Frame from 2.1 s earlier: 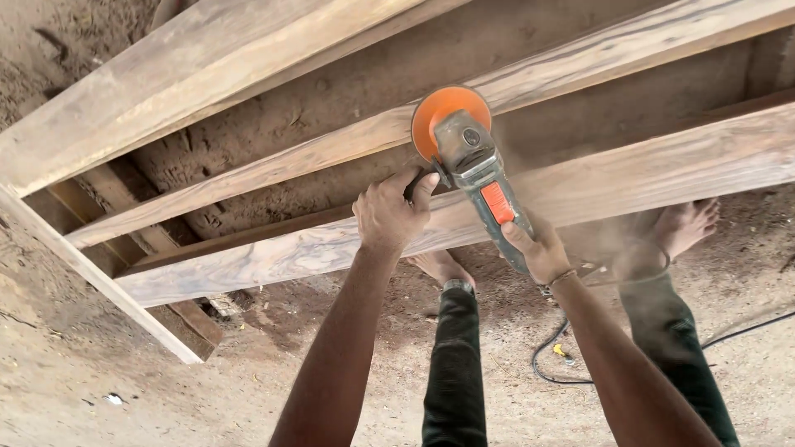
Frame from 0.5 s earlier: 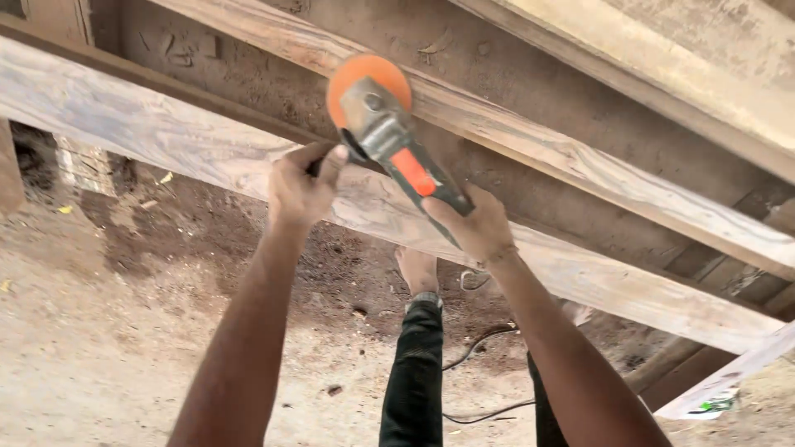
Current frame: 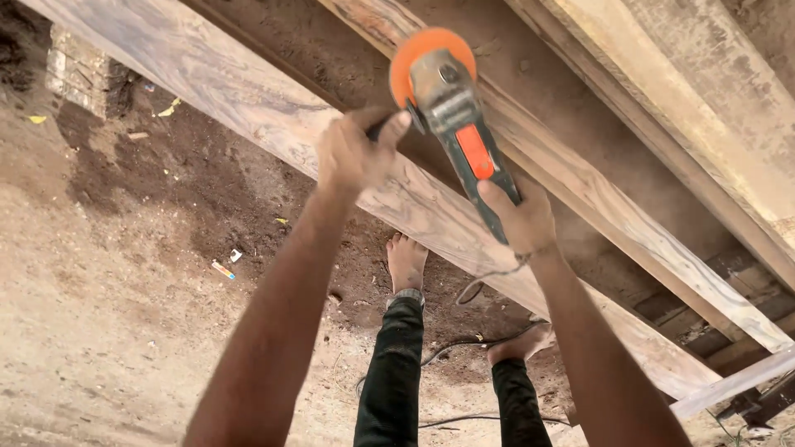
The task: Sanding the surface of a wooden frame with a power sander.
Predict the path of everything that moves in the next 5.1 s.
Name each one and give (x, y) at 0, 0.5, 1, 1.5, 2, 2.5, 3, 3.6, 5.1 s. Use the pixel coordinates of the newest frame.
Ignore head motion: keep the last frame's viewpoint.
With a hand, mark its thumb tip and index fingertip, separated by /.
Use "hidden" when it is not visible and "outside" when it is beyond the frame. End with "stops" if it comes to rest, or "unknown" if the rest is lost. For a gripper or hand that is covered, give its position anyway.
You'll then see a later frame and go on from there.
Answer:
orange-disc angle grinder sander: (456, 119) (475, 137) (560, 194) (644, 262) (620, 169) (508, 95) (625, 158) (715, 214) (458, 56)
left hand: (405, 117)/(394, 124) (431, 140)/(419, 151) (527, 188)/(510, 190) (624, 250)/(599, 253) (595, 162)/(566, 165) (467, 96)/(443, 100) (585, 155)/(557, 164) (682, 207)/(651, 212) (425, 10)/(398, 17)
right hand: (482, 189)/(487, 188) (506, 200)/(513, 201) (579, 254)/(577, 253) (642, 320)/(628, 308) (603, 232)/(617, 222) (525, 180)/(542, 149) (627, 228)/(642, 207) (708, 275)/(716, 258) (440, 133)/(447, 136)

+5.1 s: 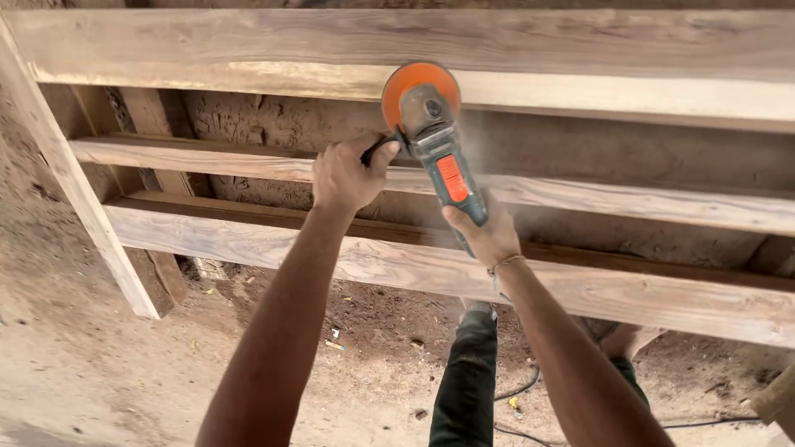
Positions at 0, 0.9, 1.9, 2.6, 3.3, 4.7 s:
orange-disc angle grinder sander: (439, 149) (551, 147) (697, 129) (543, 120) (578, 137) outside
left hand: (396, 140)/(386, 143) (496, 148)/(490, 160) (626, 128)/(608, 135) (489, 133)/(478, 141) (535, 147)/(514, 157) outside
right hand: (443, 208)/(460, 199) (569, 207)/(589, 192) (706, 203)/(717, 200) (578, 190)/(594, 166) (605, 205)/(620, 185) outside

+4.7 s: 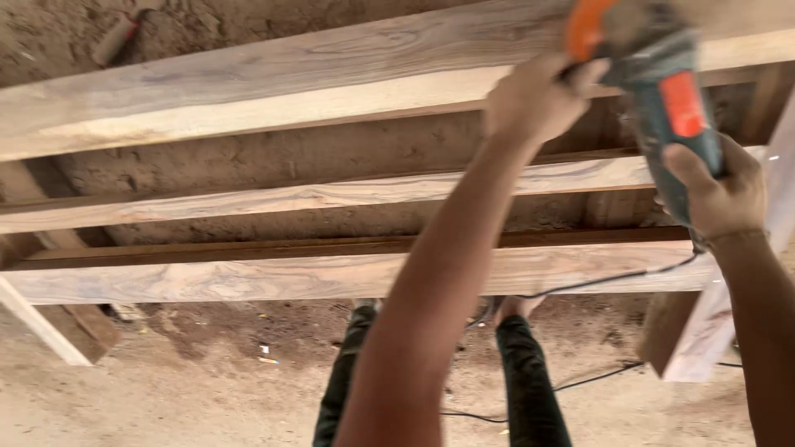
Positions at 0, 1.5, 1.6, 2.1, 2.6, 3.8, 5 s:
orange-disc angle grinder sander: (661, 72) (652, 80) (703, 75) outside (677, 41) (653, 91) (736, 96)
left hand: (597, 61)/(573, 81) (602, 81)/(577, 94) (655, 73)/(623, 86) outside/(740, 69) (625, 16)/(608, 10) (640, 68)/(610, 66) (723, 62)/(687, 58)
right hand: (653, 155)/(667, 143) (663, 158)/(678, 147) (703, 157)/(715, 149) outside (669, 137)/(647, 134) (628, 171)/(607, 168) (701, 170)/(663, 169)

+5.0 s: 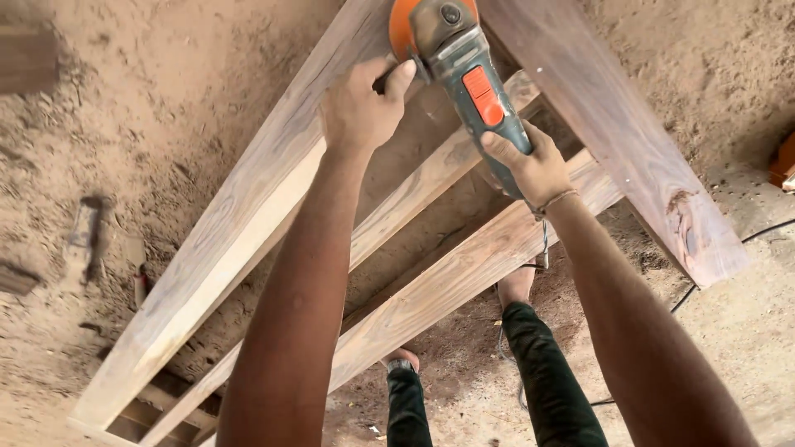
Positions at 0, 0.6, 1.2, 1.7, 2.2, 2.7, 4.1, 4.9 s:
orange-disc angle grinder sander: (463, 62) (414, 126) (363, 185) (437, 138) (370, 187) (289, 282) (246, 318) (161, 403)
left hand: (407, 65)/(397, 72) (369, 129)/(358, 140) (321, 201)/(319, 209) (383, 155)/(383, 152) (326, 205)/(325, 212) (256, 303)/(262, 303) (212, 337)/(219, 330) (135, 423)/(144, 413)
right hand: (481, 139)/(492, 135) (437, 191)/(449, 180) (395, 242)/(414, 229) (468, 198)/(492, 169) (411, 231)/(422, 222) (322, 323)/(339, 306) (279, 352)/(302, 333) (185, 432)/(209, 410)

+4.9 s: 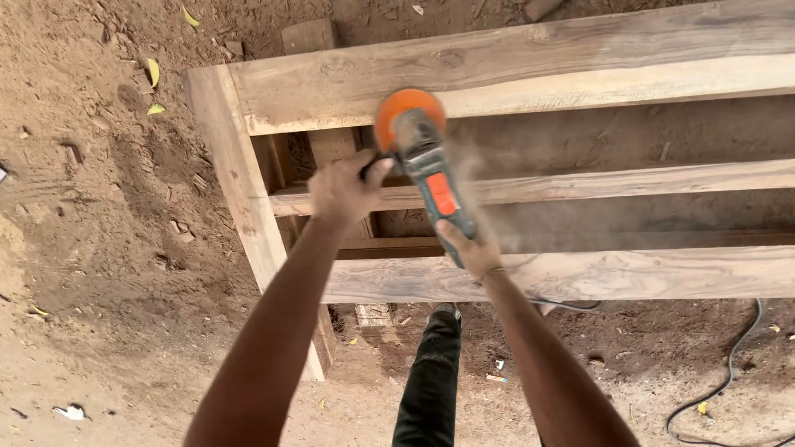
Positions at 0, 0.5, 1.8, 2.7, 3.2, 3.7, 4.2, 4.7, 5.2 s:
orange-disc angle grinder sander: (426, 165) (424, 148) (485, 93) (291, 90) (290, 75) (269, 83) (291, 95) (297, 119) (298, 133)
left hand: (389, 164)/(380, 163) (384, 161)/(379, 158) (448, 80)/(434, 96) (248, 106)/(259, 113) (250, 101)/(261, 111) (236, 115)/(252, 133) (259, 114)/(274, 121) (266, 138)/(275, 138) (262, 153)/(275, 163)
right hand: (440, 222)/(443, 217) (453, 209)/(474, 198) (483, 162)/(493, 163) (328, 153)/(354, 134) (325, 148)/(350, 132) (315, 145)/(341, 131) (332, 147)/(354, 126) (337, 163)/(357, 145) (342, 184)/(364, 168)

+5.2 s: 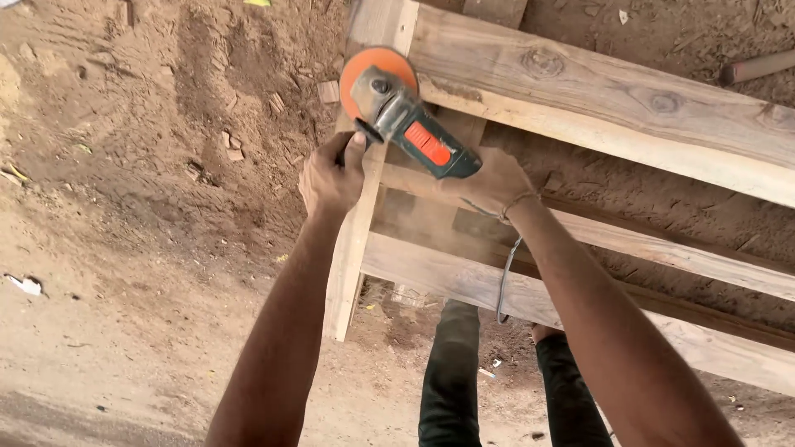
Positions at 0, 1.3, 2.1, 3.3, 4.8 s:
orange-disc angle grinder sander: (402, 120) (397, 141) (345, 241) (353, 286) (368, 286)
left hand: (360, 134)/(358, 142) (356, 159)/(359, 163) (320, 262)/(327, 257) (327, 307)/(338, 303) (345, 300)/(356, 296)
right hand: (440, 192)/(455, 175) (439, 214)/(455, 188) (396, 280)/(409, 254) (402, 327)/(410, 296) (418, 318)/(420, 279)

